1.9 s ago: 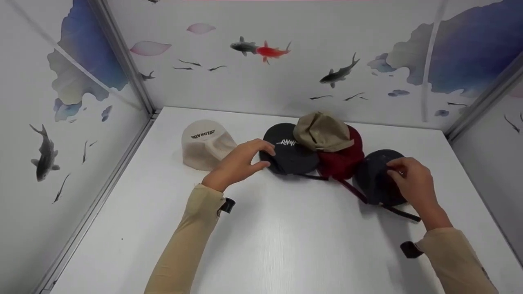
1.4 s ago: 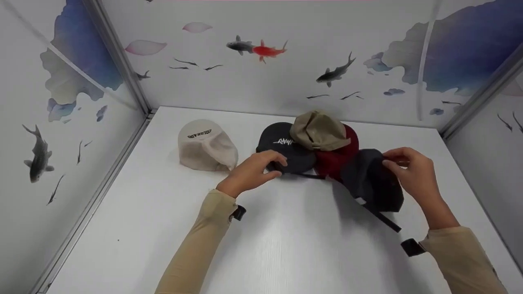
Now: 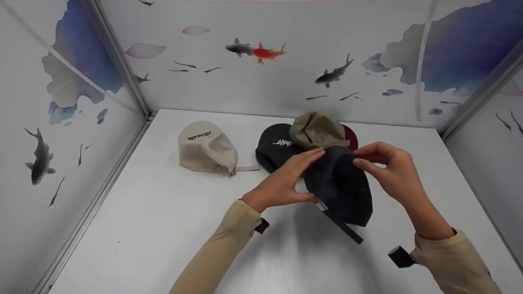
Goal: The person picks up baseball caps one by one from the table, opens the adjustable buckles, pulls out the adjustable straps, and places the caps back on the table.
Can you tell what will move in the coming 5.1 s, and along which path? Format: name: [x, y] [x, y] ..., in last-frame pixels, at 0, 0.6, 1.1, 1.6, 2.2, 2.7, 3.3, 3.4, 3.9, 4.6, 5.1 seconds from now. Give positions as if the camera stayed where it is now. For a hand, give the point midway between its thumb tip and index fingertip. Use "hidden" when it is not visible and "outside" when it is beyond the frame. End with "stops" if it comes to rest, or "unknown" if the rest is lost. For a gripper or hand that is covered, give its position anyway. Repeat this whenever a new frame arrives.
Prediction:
dark navy baseball cap: [340, 185] [335, 185] [337, 186] [336, 186] [328, 184] [327, 182] [321, 175] [319, 173] [314, 168] stops
left hand: [325, 177] [320, 174] [315, 181] [312, 180] [308, 179] [305, 177] [301, 173] [300, 171] [297, 169] [300, 169] [296, 164]
right hand: [357, 159] [350, 160] [347, 162] [348, 162] [344, 159] [344, 160] [331, 176] [329, 179] [327, 183] [332, 176] [328, 187]

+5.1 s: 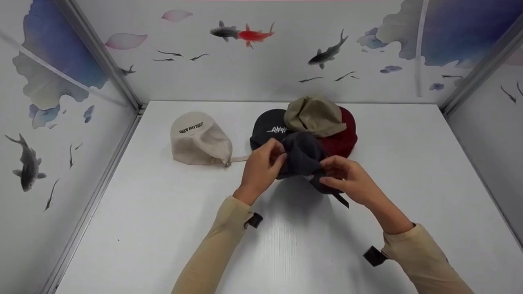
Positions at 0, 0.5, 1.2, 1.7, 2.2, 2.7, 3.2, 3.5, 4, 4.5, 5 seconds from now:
left hand: [289, 155] [284, 156] [303, 172] [311, 172] [308, 167] [305, 175] [307, 175] [307, 175] [299, 175] stops
right hand: [323, 176] [315, 180] [314, 173] [312, 177] [316, 176] [314, 175] [314, 176] [314, 176] [315, 177] [312, 178] [317, 177]

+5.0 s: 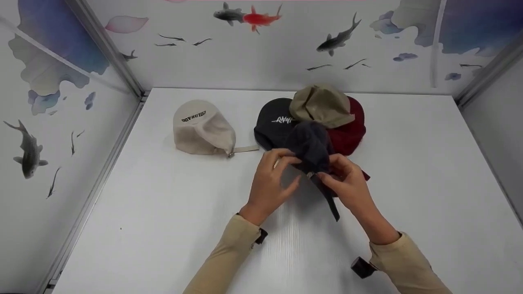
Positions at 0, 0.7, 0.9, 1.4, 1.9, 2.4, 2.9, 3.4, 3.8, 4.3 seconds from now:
dark navy baseball cap: [311, 148] [308, 149] [308, 149] [305, 150] [305, 150] [306, 149] [305, 150] [301, 153] [301, 155] [301, 160]
left hand: [303, 168] [307, 170] [304, 170] [295, 167] [298, 169] [308, 174] [306, 175] [295, 170] [281, 164] [287, 161]

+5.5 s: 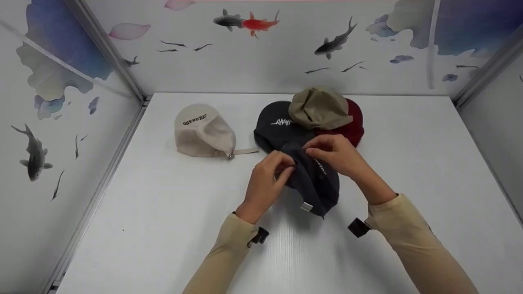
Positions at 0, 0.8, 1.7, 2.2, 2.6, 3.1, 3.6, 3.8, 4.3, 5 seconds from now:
dark navy baseball cap: [311, 177] [329, 176] [385, 143] [396, 151] [396, 139] [395, 127] stops
left hand: [298, 167] [292, 168] [278, 170] [278, 169] [281, 163] [294, 137] [304, 115] [309, 112] [315, 100] [319, 101]
right hand: [309, 152] [350, 147] [411, 118] [419, 134] [416, 136] [417, 128] [416, 130] [415, 130] [413, 136] [393, 152]

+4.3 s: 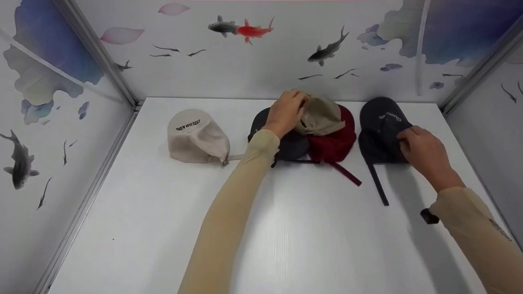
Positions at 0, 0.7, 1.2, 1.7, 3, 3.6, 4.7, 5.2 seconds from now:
khaki baseball cap: [319, 114] [319, 114] [321, 114] [318, 116] [301, 160] [301, 165] [288, 159] [286, 162]
left hand: [309, 106] [313, 107] [314, 108] [316, 100] [307, 138] [306, 145] [301, 185] [297, 183]
right hand: [404, 142] [385, 157] [380, 161] [375, 163] [317, 174] [320, 183] [315, 182] [308, 190]

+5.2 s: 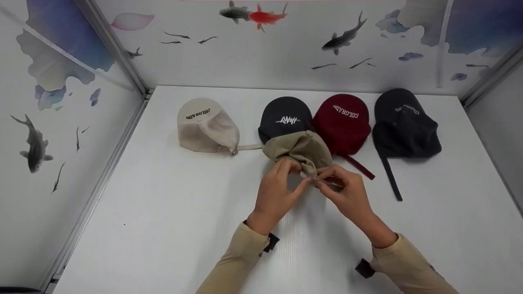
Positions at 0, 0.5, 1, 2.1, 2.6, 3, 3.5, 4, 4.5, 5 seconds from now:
left hand: [308, 175] [305, 176] [305, 178] [306, 179] [309, 180] [307, 177] [307, 176] [297, 176] [290, 174] [304, 182]

